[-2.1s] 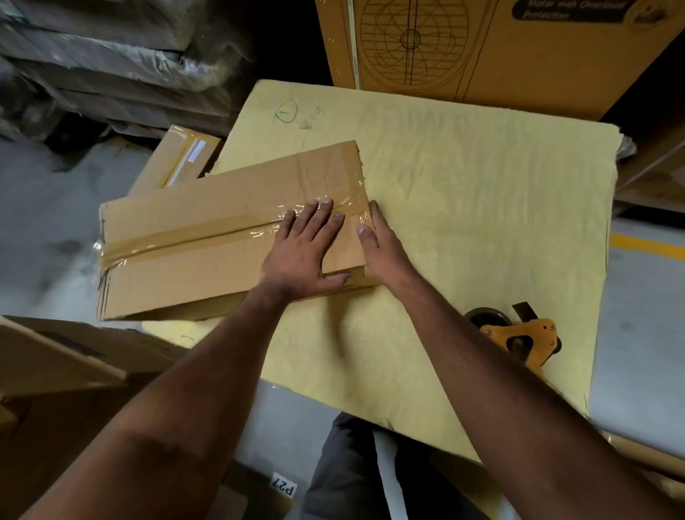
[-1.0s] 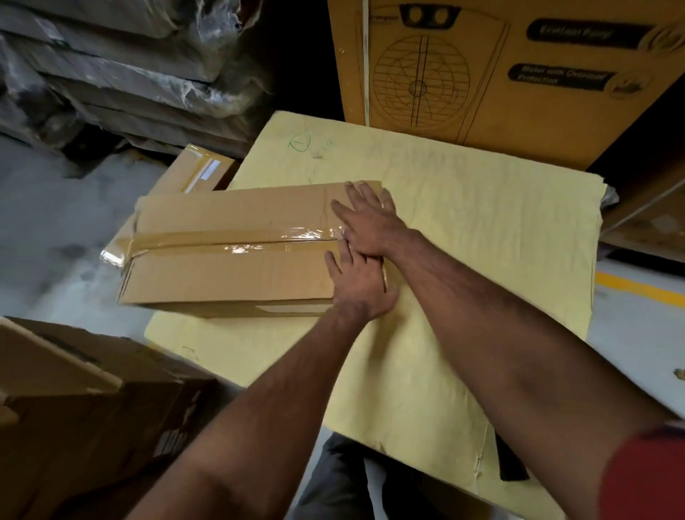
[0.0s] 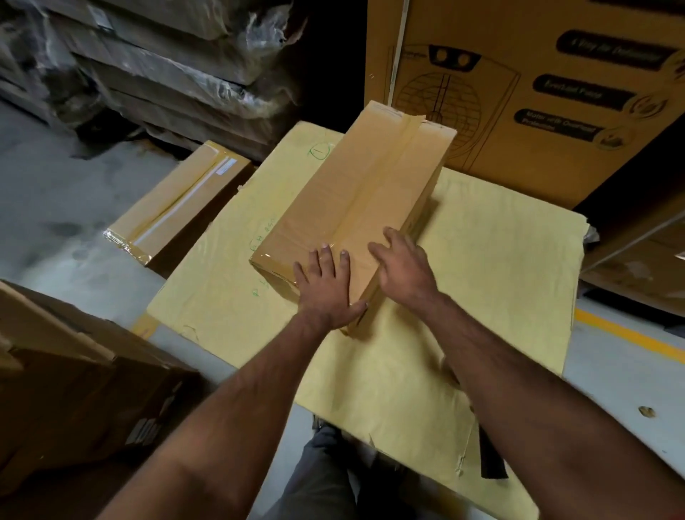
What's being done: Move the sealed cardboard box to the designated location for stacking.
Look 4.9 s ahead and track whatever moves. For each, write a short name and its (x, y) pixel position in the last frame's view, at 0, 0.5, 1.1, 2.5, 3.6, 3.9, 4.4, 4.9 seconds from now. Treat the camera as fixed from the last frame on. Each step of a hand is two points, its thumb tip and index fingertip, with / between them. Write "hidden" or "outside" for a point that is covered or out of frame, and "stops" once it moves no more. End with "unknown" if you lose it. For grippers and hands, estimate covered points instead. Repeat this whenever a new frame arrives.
taped boAt cardboard box: (360, 206) (350, 224) (335, 218) stops
orange tape dispenser: (487, 445) (487, 445) (487, 445) (505, 382) (577, 105) (538, 68) (511, 73) (524, 106)
left hand: (368, 300)/(342, 250) (336, 289)/(329, 237) (343, 283)/(327, 237) (465, 429)/(456, 399) (471, 121)/(510, 166) (463, 107)/(485, 134) (436, 120)/(456, 140) (454, 160)/(454, 163)
right hand: (387, 268)/(373, 247) (374, 281)/(422, 248) (397, 250)/(423, 215) (471, 427)/(496, 437) (499, 207)/(506, 223) (483, 186)/(487, 198) (478, 186)/(481, 194) (488, 200)/(489, 215)

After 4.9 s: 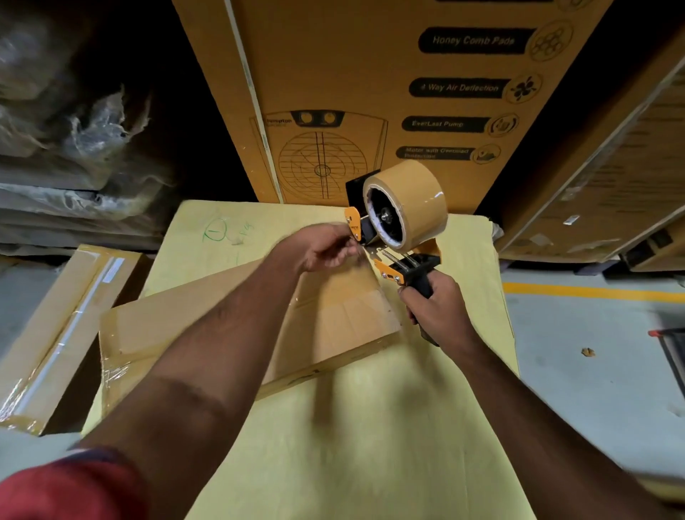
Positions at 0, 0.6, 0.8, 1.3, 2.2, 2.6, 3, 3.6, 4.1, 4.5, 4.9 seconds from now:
orange tape dispenser: (400, 225) (398, 272) (399, 279) (393, 270) (396, 284) (397, 291) (394, 289) (430, 337) (427, 345) (430, 378) (420, 377)
left hand: (353, 236)/(354, 243) (349, 212)/(343, 225) (344, 209)/(337, 222) (335, 192)/(330, 207) (348, 225)/(341, 233) (332, 219)/(323, 224) (358, 264)/(324, 227) (375, 283)/(369, 251) (388, 346)/(375, 307) (385, 337)/(380, 295) (384, 335)/(380, 295)
right hand: (400, 289)/(406, 296) (407, 330)/(416, 341) (411, 341)/(414, 343) (402, 331)/(400, 330) (404, 344)/(405, 344) (401, 343)/(402, 344) (400, 342)/(404, 348) (433, 404)/(441, 411) (439, 413)/(453, 423) (440, 433)/(447, 440) (427, 422)/(434, 427)

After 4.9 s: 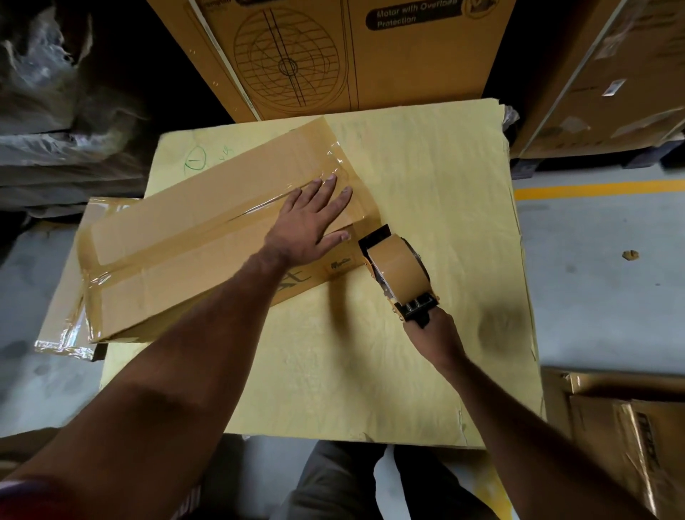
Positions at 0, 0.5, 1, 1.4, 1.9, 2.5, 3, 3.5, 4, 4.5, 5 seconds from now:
orange tape dispenser: (399, 277) (384, 266) (390, 265) (444, 299) (454, 314) (423, 295) stops
left hand: (347, 230)/(345, 190) (347, 229)/(345, 188) (347, 227)/(342, 185) (375, 320)/(390, 276) (384, 326)/(388, 297) (344, 234)/(321, 173) (342, 231)/(321, 174) stops
right hand: (408, 320)/(414, 324) (381, 312)/(384, 306) (380, 320)/(385, 323) (442, 364)/(444, 352) (462, 349)/(484, 342) (384, 215)/(359, 223) (398, 220)/(394, 226) (381, 221)/(376, 222) (369, 233)/(382, 236) (390, 193)/(391, 188) (342, 180)/(346, 160)

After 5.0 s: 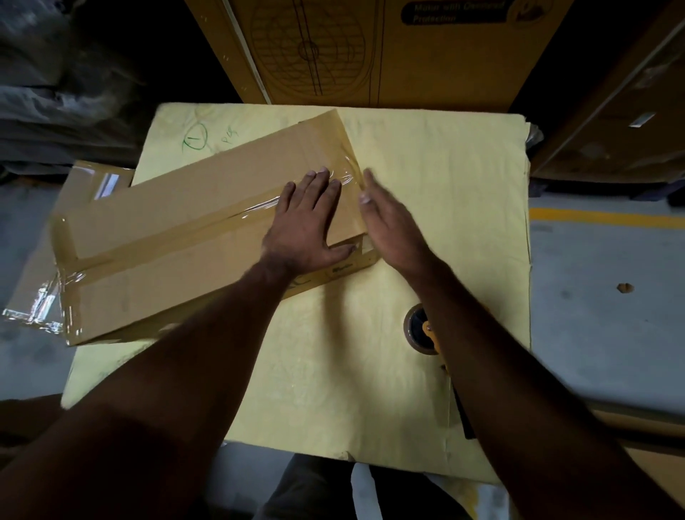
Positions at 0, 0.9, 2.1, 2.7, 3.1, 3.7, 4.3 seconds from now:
taped boAt cardboard box: (214, 227) (214, 227) (214, 227) (214, 227) (214, 227) (214, 227) (216, 244)
left hand: (354, 243)/(332, 179) (355, 241)/(334, 179) (355, 238)/(333, 182) (355, 242)/(324, 180) (357, 232)/(327, 171) (361, 243)/(334, 186) (271, 361)/(215, 304)
right hand: (360, 194)/(365, 171) (326, 132)/(342, 108) (319, 133)/(337, 135) (366, 227)/(370, 196) (331, 161)/(331, 130) (344, 166)/(353, 131) (287, 287)/(312, 218)

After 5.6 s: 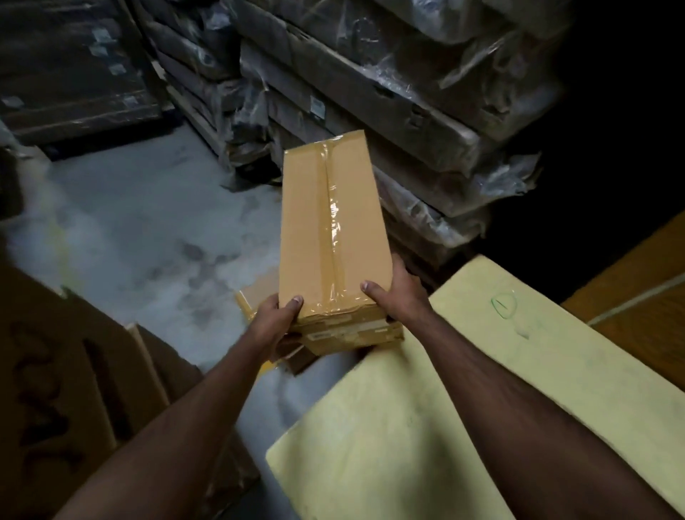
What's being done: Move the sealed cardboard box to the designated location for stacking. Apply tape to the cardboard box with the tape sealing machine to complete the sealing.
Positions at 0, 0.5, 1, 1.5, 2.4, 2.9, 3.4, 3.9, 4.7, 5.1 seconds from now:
taped boAt cardboard box: (334, 236) (338, 242) (360, 232) (365, 247) stops
left hand: (299, 296)/(299, 301) (324, 284)/(326, 285) (366, 264)/(365, 257) (362, 289)/(363, 272) unknown
right hand: (361, 281)/(387, 253) (370, 265)/(380, 249) (377, 284)/(387, 268) (392, 296)/(394, 268) outside outside outside outside outside outside

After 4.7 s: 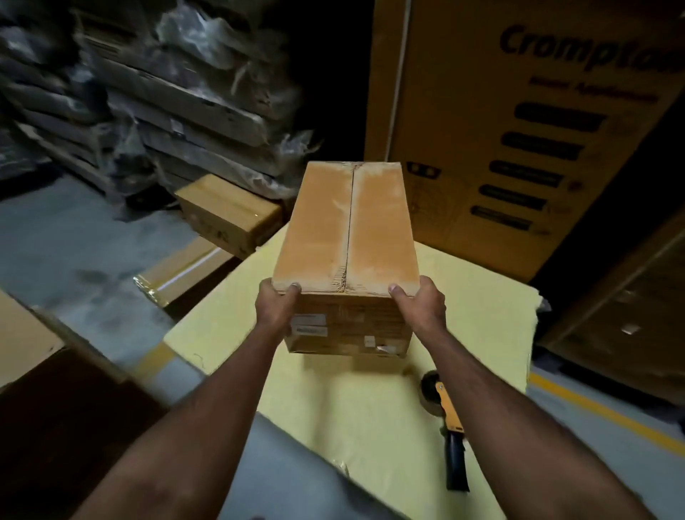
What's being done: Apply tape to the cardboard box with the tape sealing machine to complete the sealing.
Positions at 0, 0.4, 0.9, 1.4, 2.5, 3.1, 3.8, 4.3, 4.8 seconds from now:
orange tape dispenser: (445, 405) (445, 405) (445, 405) (454, 399) (468, 311) (371, 188) (330, 158) (329, 155) (323, 156)
worn untaped cardboard box: (349, 247) (346, 276) (336, 272) (339, 278) stops
left hand: (295, 284)/(280, 283) (304, 343)/(296, 320) (308, 364)/(292, 332) (410, 402)/(410, 376) (424, 371)/(426, 374) (339, 199)/(368, 211) (322, 183)/(323, 185) (319, 186)/(319, 187) (317, 183)/(320, 179)
right hand: (391, 284)/(410, 284) (391, 328)/(416, 307) (385, 328)/(410, 304) (461, 395)/(464, 394) (452, 364)/(460, 353) (371, 241)/(374, 249) (339, 204)/(337, 206) (336, 197)/(337, 202) (328, 190)/(333, 199)

